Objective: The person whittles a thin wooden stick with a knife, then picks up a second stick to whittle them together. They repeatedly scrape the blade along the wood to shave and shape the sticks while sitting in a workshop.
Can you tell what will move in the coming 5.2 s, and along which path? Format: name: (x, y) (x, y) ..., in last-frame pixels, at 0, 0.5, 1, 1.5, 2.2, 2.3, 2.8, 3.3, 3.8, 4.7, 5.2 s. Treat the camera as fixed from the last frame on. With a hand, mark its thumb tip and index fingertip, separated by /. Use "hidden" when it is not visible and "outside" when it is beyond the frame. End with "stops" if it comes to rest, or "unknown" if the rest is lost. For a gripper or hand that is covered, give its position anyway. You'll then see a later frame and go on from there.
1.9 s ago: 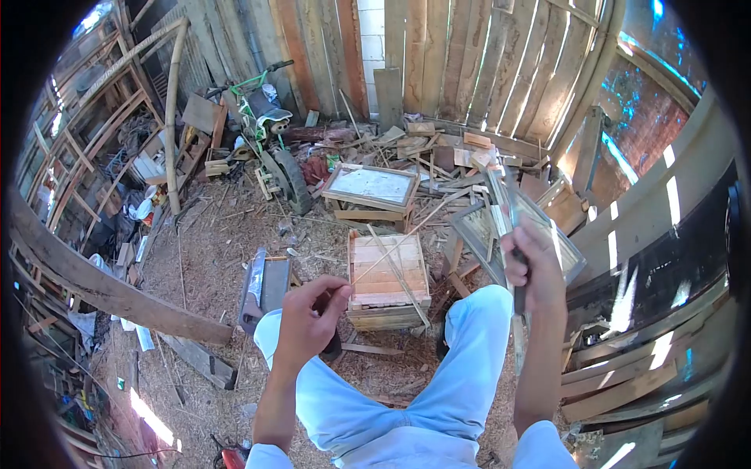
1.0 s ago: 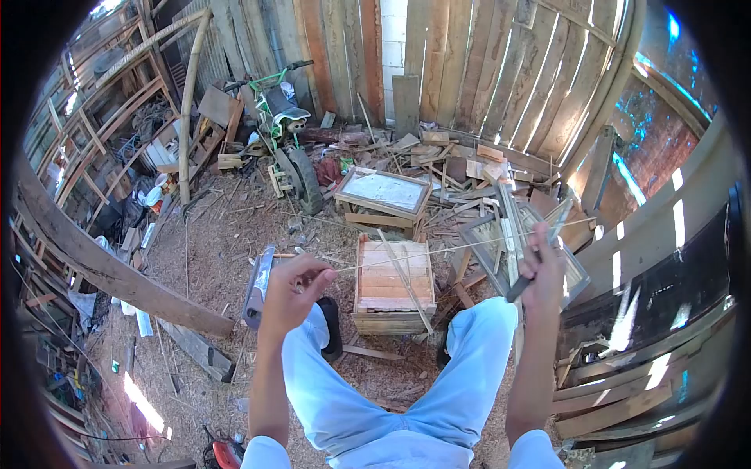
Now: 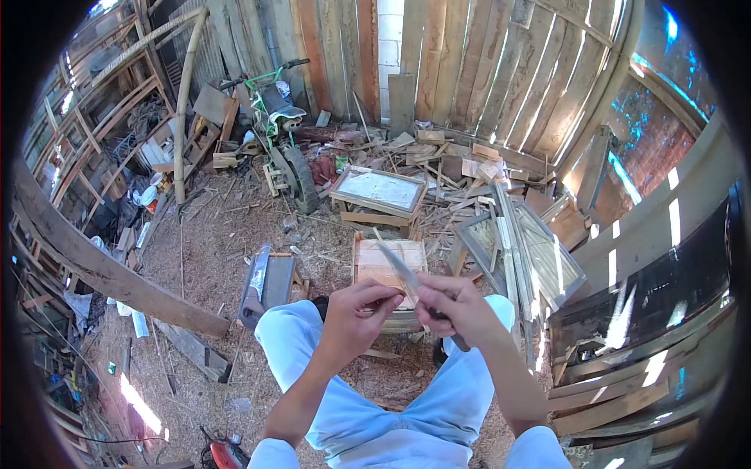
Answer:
knife with dark handle: (419, 291) (421, 301) (444, 278) (429, 294) (471, 259) (492, 250) (487, 257) (494, 252) (440, 296) (484, 257) (486, 258)
thin wooden stick: (432, 272) (449, 249) (455, 249) (452, 251) (456, 257) (474, 247) (476, 251) (477, 248) (479, 231) (478, 243) (485, 238)
left hand: (398, 298)/(397, 289) (406, 301)/(412, 299) (405, 303)/(411, 309) (396, 302)/(403, 309) (389, 307)/(396, 312) (385, 311)/(392, 317) (381, 313)/(387, 319) (376, 312)/(382, 318) (395, 298)/(402, 305) (385, 310)/(392, 316) (375, 314)/(382, 322)
right hand: (424, 288)/(405, 275) (430, 301)/(407, 295) (453, 280)/(431, 271) (436, 293)/(415, 281) (475, 264)/(454, 252) (497, 248)/(474, 239) (491, 254)/(470, 244) (500, 249)/(479, 237) (445, 296)/(426, 265) (486, 262)/(467, 246) (494, 257)/(473, 240)

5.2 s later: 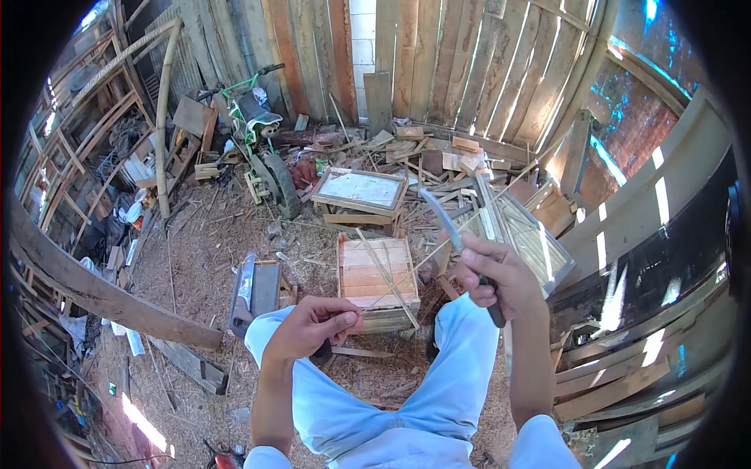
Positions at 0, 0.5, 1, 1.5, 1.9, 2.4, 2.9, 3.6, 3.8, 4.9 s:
knife with dark handle: (462, 251) (447, 254) (493, 224) (406, 285) (452, 249) (490, 233) (474, 235) (493, 229) (479, 233) (436, 268)
thin wooden stick: (460, 231) (453, 223) (453, 235) (425, 238) (436, 240) (447, 236) (450, 223) (434, 234) (425, 235) (406, 263)
left hand: (354, 315)/(362, 322) (372, 297)/(377, 297) (358, 304)/(361, 299) (374, 290)/(380, 283) (352, 300)/(357, 291) (339, 302)/(344, 294) (342, 278)/(342, 273) (305, 291)/(308, 286) (307, 276)/(307, 272) (372, 287)/(375, 278)
right hand: (469, 250)/(447, 233) (452, 255)/(434, 237) (497, 221)/(482, 206) (411, 284)/(394, 268) (457, 245)/(442, 238) (492, 227)/(480, 211) (477, 234)/(463, 218) (495, 225)/(483, 213) (480, 230)/(471, 215) (441, 262)/(424, 253)

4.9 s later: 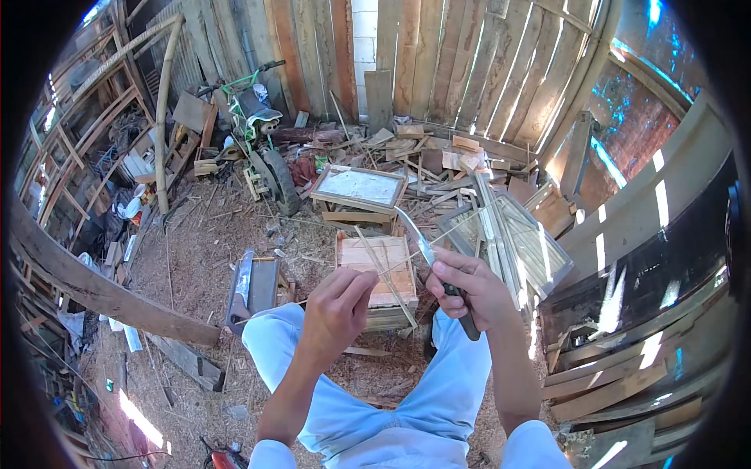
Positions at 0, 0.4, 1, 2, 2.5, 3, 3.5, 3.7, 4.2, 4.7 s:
knife with dark handle: (435, 267) (491, 234) (452, 261) (446, 267) (476, 249) (460, 264) (452, 262) (415, 287) (474, 254) (491, 248)
thin wooden stick: (405, 261) (392, 264) (398, 270) (397, 274) (386, 278) (387, 259) (394, 271) (413, 267) (408, 268) (401, 274)
left hand: (371, 285)/(374, 276) (352, 289)/(352, 283) (368, 285)/(368, 284) (360, 292)/(360, 291) (347, 295)/(347, 297) (350, 284)/(352, 285) (357, 293)/(356, 288) (372, 285)/(371, 281) (359, 293)/(360, 292) (351, 298)/(354, 299)
right hand: (440, 262)/(424, 252) (496, 230)/(481, 212) (458, 262)/(439, 247) (455, 260)/(438, 244) (481, 242)/(463, 229) (464, 266)/(451, 238) (457, 261)/(438, 246) (421, 286)/(402, 275) (482, 251)/(463, 240) (494, 245)/(473, 231)

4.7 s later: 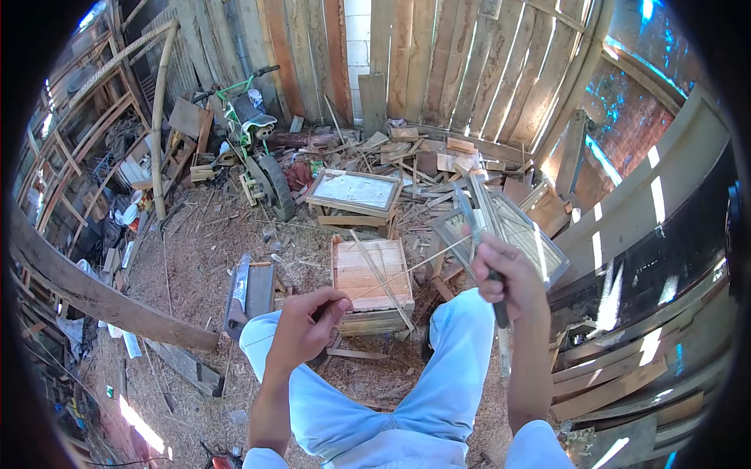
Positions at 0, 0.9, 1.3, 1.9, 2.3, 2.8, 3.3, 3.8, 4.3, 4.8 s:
knife with dark handle: (482, 249) (424, 282) (452, 265) (483, 234) (392, 291) (468, 238) (429, 267) (477, 241) (471, 234) (420, 281)
thin wooden stick: (393, 277) (290, 230) (341, 259) (392, 233) (440, 227) (448, 240) (481, 206) (475, 233) (470, 227) (467, 226)
left hand: (345, 301)/(347, 302) (320, 243)/(325, 239) (242, 244)/(246, 240) (357, 296)/(360, 293) (373, 292)/(373, 284) (340, 297)/(341, 292) (361, 297)/(364, 293) (344, 305)/(346, 299) (379, 303)/(381, 298) (386, 291)/(388, 291)
right hand: (485, 246)/(464, 233) (414, 286)/(414, 291) (438, 266)/(439, 260) (480, 235)/(489, 215) (396, 289)/(383, 281) (474, 237)/(458, 228) (434, 266)/(417, 254) (481, 242)/(464, 230) (476, 232)/(460, 218) (427, 280)/(406, 280)

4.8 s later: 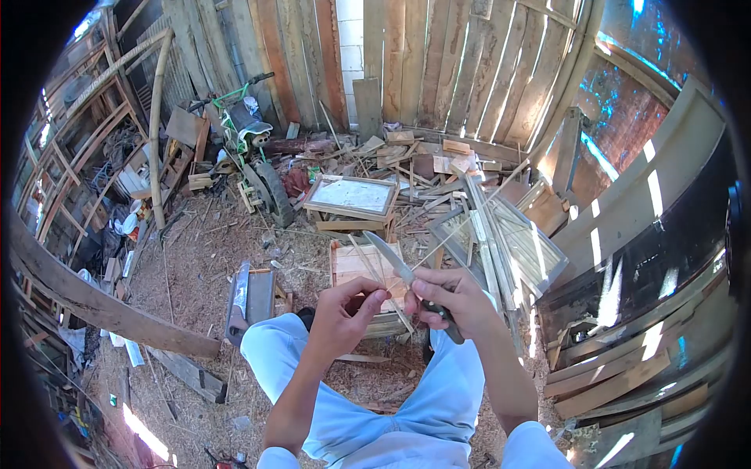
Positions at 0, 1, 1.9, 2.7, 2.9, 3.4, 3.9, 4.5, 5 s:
knife with dark handle: (414, 284) (521, 225) (427, 257) (446, 250) (438, 259) (433, 256) (438, 255) (454, 255) (489, 223)
thin wooden stick: (460, 227) (397, 228) (405, 255) (404, 258) (402, 261) (407, 254) (408, 256) (399, 242) (414, 246)
left hand: (382, 294)/(384, 294) (309, 274)/(309, 272) (349, 288)/(348, 284) (343, 293)/(342, 290) (339, 290)/(338, 287) (360, 278)/(360, 272) (363, 282)/(362, 279) (357, 276)/(354, 273) (338, 290)/(336, 287)
right hand: (421, 282)/(400, 283) (530, 216)/(518, 203) (436, 250)/(421, 247) (453, 247)/(434, 240) (451, 256)/(431, 248) (439, 252)/(424, 249) (450, 254)/(431, 241) (462, 248)/(446, 228) (492, 217)/(478, 203)

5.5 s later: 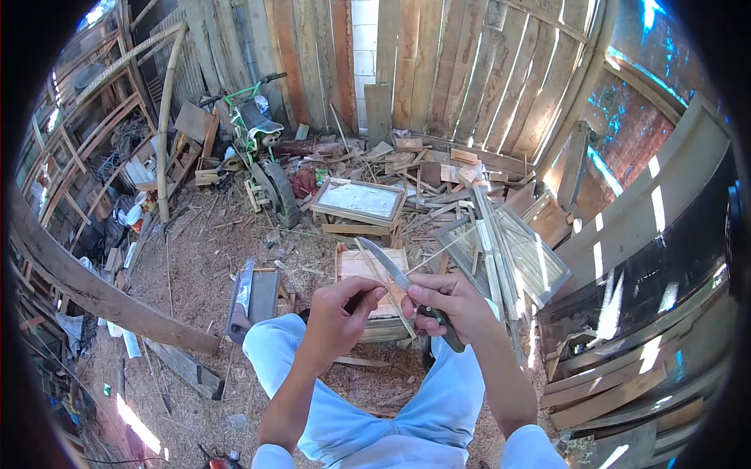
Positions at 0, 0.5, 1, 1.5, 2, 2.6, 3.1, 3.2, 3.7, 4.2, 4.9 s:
knife with dark handle: (410, 290) (507, 220) (413, 277) (472, 241) (493, 231) (422, 267) (398, 282) (414, 270) (481, 236) (434, 259) (410, 272)
thin wooden stick: (428, 260) (439, 247) (460, 227) (440, 239) (417, 244) (442, 234) (432, 240) (432, 240) (419, 251) (427, 244) (412, 256)
left hand: (381, 290)/(380, 287) (342, 296)/(341, 296) (357, 283)/(358, 285) (330, 291)/(330, 292) (306, 294)/(306, 293) (353, 291)/(351, 289) (355, 289)/(356, 289) (349, 291)/(347, 291) (318, 297)/(319, 297) (375, 276)/(372, 273) (380, 274)/(379, 273)
right hand: (417, 286)/(397, 283) (514, 219)/(499, 205) (417, 275)/(401, 263) (479, 234)/(464, 223) (499, 223)/(481, 210) (429, 264)/(415, 270) (405, 277)/(386, 274) (423, 265)/(404, 260) (490, 229)/(472, 216) (442, 254)/(425, 242) (418, 266)/(403, 254)

